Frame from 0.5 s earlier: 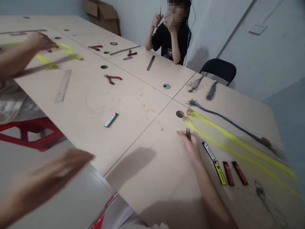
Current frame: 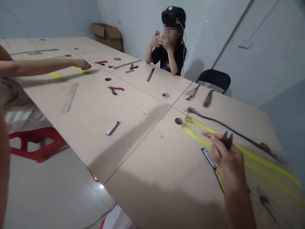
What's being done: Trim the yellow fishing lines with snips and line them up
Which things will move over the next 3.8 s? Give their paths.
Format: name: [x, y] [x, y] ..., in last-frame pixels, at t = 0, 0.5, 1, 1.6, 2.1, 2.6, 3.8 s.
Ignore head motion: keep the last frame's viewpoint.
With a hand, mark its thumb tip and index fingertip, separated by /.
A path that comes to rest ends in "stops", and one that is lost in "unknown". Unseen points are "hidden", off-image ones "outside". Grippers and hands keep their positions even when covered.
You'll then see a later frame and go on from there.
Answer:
black thread snips: [227, 141] [220, 142] [212, 117] [218, 120] [216, 120] [218, 118] [223, 118]
thin yellow fishing line: [204, 134] [202, 138] [194, 112] [197, 113] [197, 115] [201, 115] [202, 114]
right hand: [210, 136]/[207, 136] [205, 138]/[202, 138] [197, 111]/[192, 114] [201, 114]/[200, 113] [199, 118]/[199, 118] [202, 115]/[201, 119] [205, 113]/[204, 116]

